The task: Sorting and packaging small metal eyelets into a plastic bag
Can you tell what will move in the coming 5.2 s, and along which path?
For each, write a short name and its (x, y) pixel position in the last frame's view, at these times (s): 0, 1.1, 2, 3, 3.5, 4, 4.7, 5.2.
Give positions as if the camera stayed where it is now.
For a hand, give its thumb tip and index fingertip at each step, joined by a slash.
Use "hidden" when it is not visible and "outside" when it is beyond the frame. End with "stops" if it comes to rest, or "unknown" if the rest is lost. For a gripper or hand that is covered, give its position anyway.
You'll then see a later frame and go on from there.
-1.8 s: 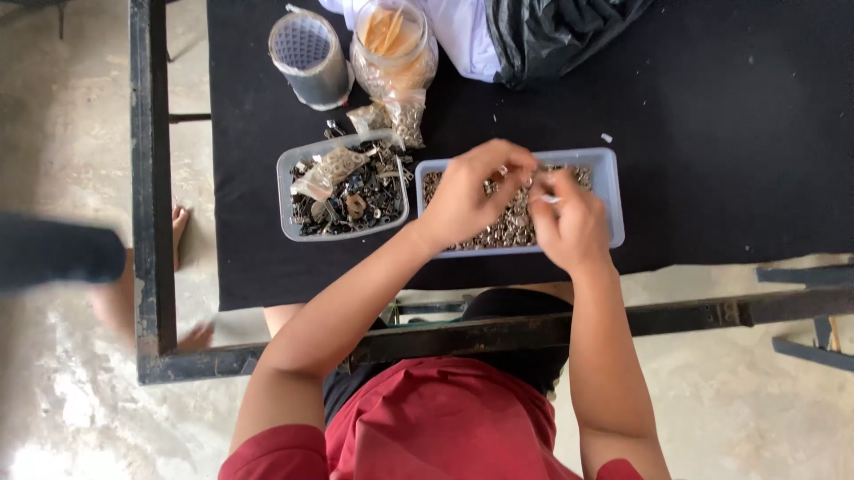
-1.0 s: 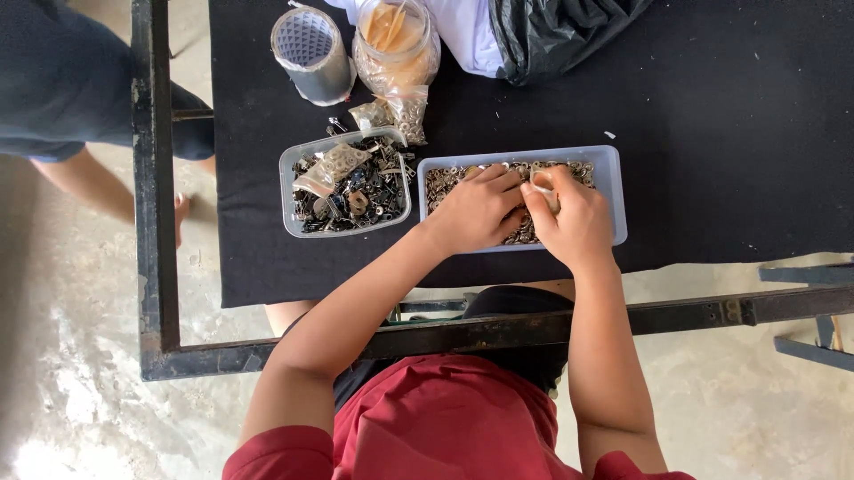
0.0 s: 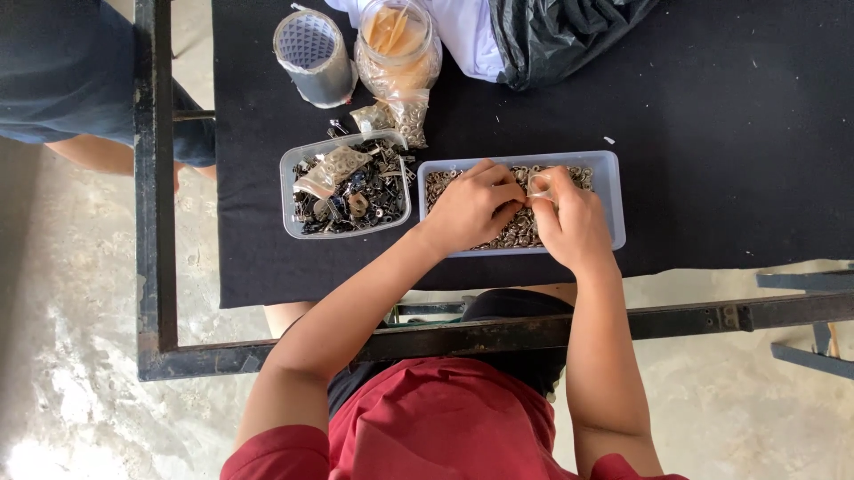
small clear plastic zip bag: (540, 195) (563, 191) (594, 178) (533, 167) (525, 189) (513, 194) (483, 194) (408, 171)
left hand: (515, 206)/(520, 202) (518, 200)/(527, 200) (554, 216)/(554, 208) (499, 201)/(495, 208) (491, 195)/(491, 204) (496, 189)/(497, 187) (495, 218)/(478, 198) (424, 182)/(420, 176)
right hand: (544, 197)/(540, 192) (568, 182)/(561, 182) (593, 169)/(590, 179) (525, 171)/(528, 174) (507, 187)/(520, 189) (494, 198)/(513, 196) (478, 219)/(501, 155) (513, 256)/(523, 204)

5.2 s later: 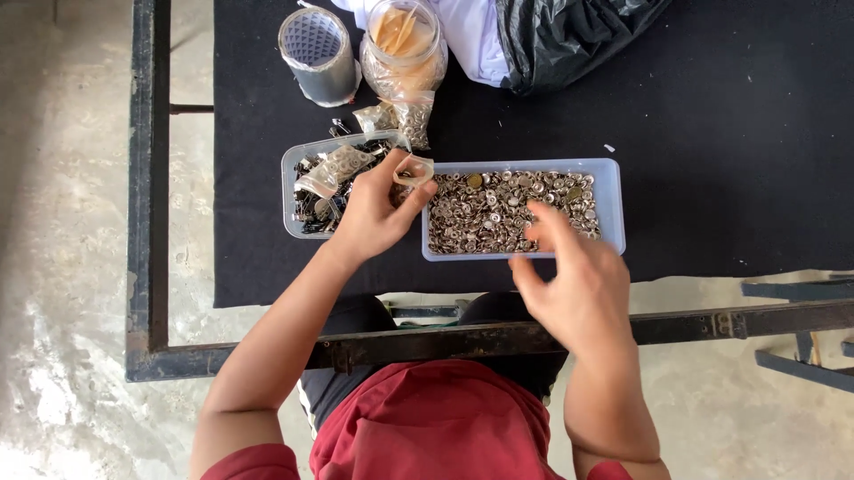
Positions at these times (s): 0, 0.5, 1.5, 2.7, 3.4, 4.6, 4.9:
small clear plastic zip bag: (411, 175) (417, 189) (417, 189) (419, 191) (420, 193) (424, 199) (433, 213)
left hand: (427, 186)/(424, 180) (438, 197)/(434, 194) (436, 193)/(433, 196) (439, 200)/(435, 195) (443, 202)/(435, 194) (443, 204)/(434, 197) (454, 220)/(445, 206)
right hand: (515, 262)/(526, 210) (526, 178)/(511, 204) (424, 226)/(446, 201) (488, 202)/(474, 199) (469, 202)/(467, 187) (476, 199)/(472, 188) (470, 196)/(471, 186)

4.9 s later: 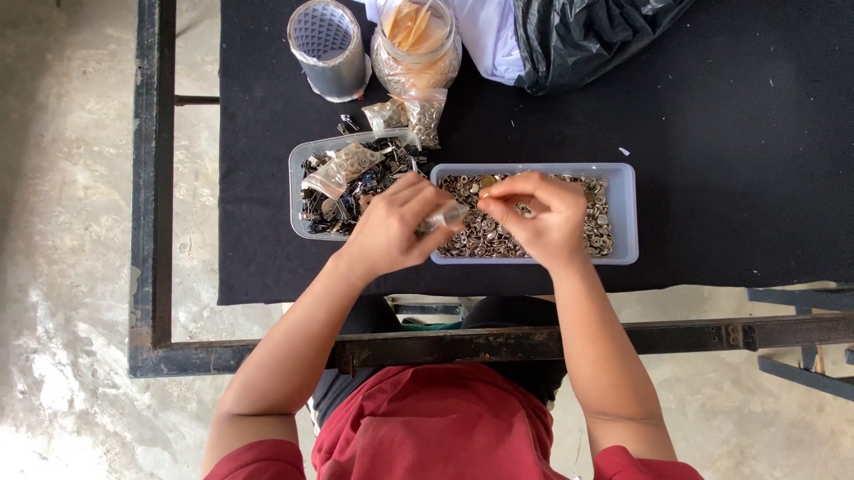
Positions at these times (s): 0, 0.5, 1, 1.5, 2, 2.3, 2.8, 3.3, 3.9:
small clear plastic zip bag: (443, 216) (442, 218) (437, 206) (434, 203) stops
left hand: (464, 224)/(455, 210) (460, 224)/(451, 210) (451, 213)/(446, 199) (450, 213)/(447, 198) (442, 201)/(443, 193) (441, 204)/(441, 196) (445, 211)/(440, 202) (445, 204)/(441, 199) (438, 202)/(441, 200)
right hand: (482, 200)/(483, 190) (463, 211)/(461, 210) (496, 281)/(482, 234) (506, 232)/(508, 233) (456, 223)/(457, 203) (440, 207)/(447, 189) (447, 205)/(451, 198) (462, 199)/(456, 196) (462, 188)/(464, 185)

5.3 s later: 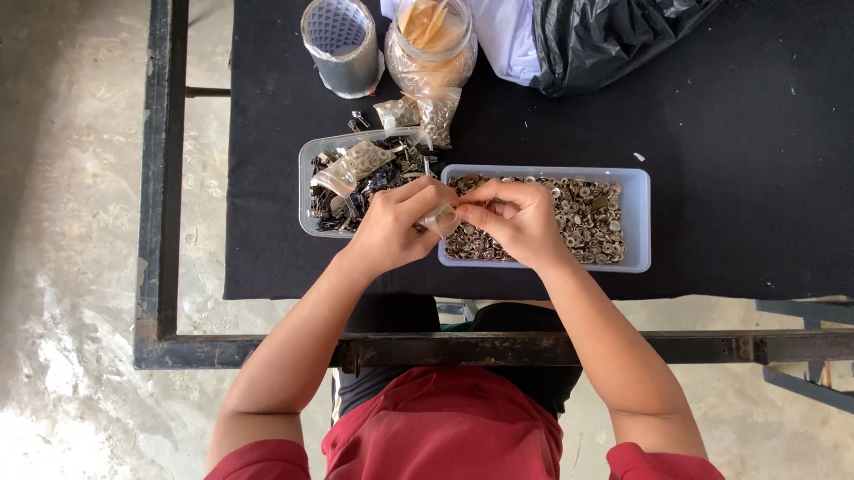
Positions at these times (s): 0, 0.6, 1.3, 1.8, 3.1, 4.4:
small clear plastic zip bag: (440, 220) (440, 210) (429, 205) (428, 189) (430, 191) (435, 194)
left hand: (457, 212)/(457, 204) (464, 217)/(468, 192) (455, 215)/(453, 189) (450, 199)/(436, 180) (456, 202)/(440, 187) (457, 204)/(445, 189)
right hand: (456, 212)/(455, 203) (492, 175)/(488, 175) (485, 190)/(487, 186) (471, 216)/(468, 207) (500, 193)/(485, 176) (476, 232)/(470, 217)

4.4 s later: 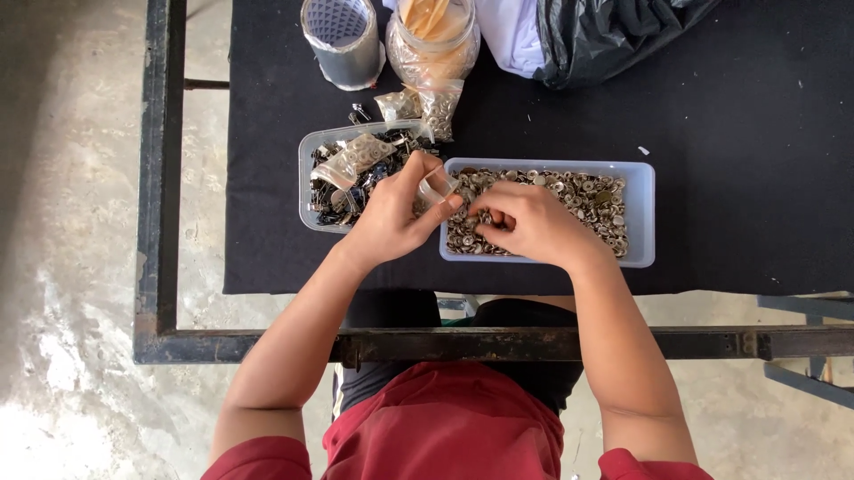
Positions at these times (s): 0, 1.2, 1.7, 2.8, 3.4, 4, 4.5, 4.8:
small clear plastic zip bag: (435, 188) (435, 189) (436, 191) (446, 201) stops
left hand: (457, 198)/(445, 183) (458, 199)/(444, 184) (460, 198)/(446, 183) (467, 211)/(454, 190) stops
right hand: (477, 227)/(470, 212) (490, 219)/(481, 218) (503, 205)/(494, 201) (500, 186)/(499, 174) (501, 190)/(493, 176) (536, 221)/(553, 205) (491, 220)/(486, 211) (491, 199)/(481, 190)

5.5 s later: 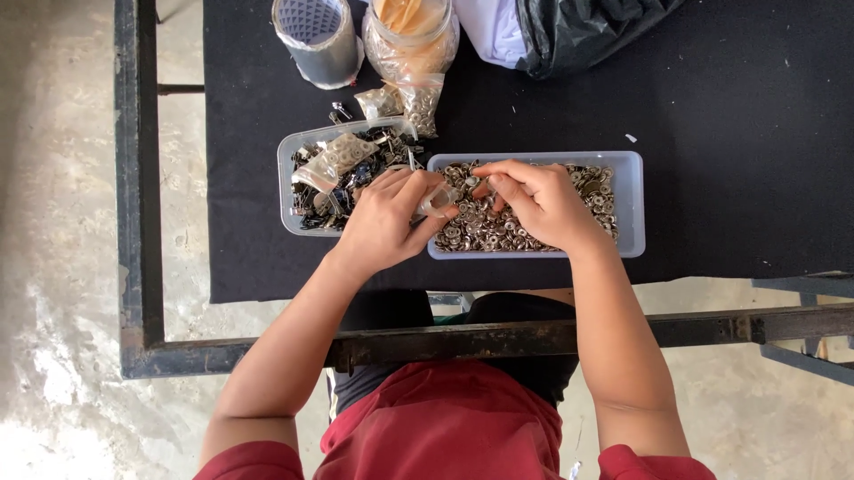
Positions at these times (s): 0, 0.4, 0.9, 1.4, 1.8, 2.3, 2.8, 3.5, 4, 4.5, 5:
small clear plastic zip bag: (436, 199) (436, 199) (439, 198) (444, 207) (444, 207) (529, 201) (651, 214) (638, 214) stops
left hand: (456, 208)/(443, 185) (455, 207)/(443, 184) (457, 208)/(444, 186) (461, 218)/(455, 192) (454, 213)/(452, 193) (557, 231)/(558, 148) (580, 235)/(606, 202) (600, 244)/(591, 222) (567, 222)/(563, 217) (476, 212)/(487, 202) (518, 217)/(540, 207)
right hand: (495, 176)/(475, 177) (496, 185)/(477, 176) (472, 189)/(465, 186) (458, 206)/(457, 209) (468, 203)/(460, 195) (507, 227)/(561, 137) (637, 219)/(634, 212) (628, 224)/(626, 223) stops

